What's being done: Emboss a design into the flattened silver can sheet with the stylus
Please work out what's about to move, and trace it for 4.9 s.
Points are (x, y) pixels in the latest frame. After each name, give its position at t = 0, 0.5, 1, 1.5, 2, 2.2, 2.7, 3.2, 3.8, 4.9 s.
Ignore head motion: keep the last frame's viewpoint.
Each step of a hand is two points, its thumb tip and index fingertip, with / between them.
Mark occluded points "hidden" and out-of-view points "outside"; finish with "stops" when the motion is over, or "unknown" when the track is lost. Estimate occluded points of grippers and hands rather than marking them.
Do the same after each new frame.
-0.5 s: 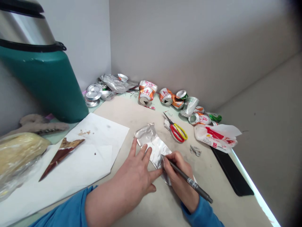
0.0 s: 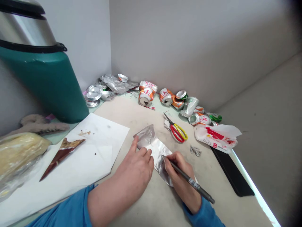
dark grey stylus pen: (188, 179) (189, 179) (188, 180) (188, 180) (189, 180) (190, 181) (190, 180) (192, 179) (193, 178) (192, 171)
left hand: (150, 163)/(149, 163) (153, 165)/(156, 156) (152, 165)/(156, 157) (151, 165)/(155, 158) (150, 167)/(155, 159) (149, 166)/(154, 159) (149, 167)/(154, 160) (149, 169)/(153, 160) (153, 179)/(162, 162) (152, 184)/(160, 167)
right hand: (164, 159)/(167, 163) (165, 159)/(167, 163) (165, 158)/(167, 163) (166, 160)/(168, 164) (167, 160)/(169, 165) (167, 160)/(169, 164) (167, 159)/(170, 164) (168, 158)/(171, 164) (168, 158)/(171, 163) (169, 154)/(171, 160)

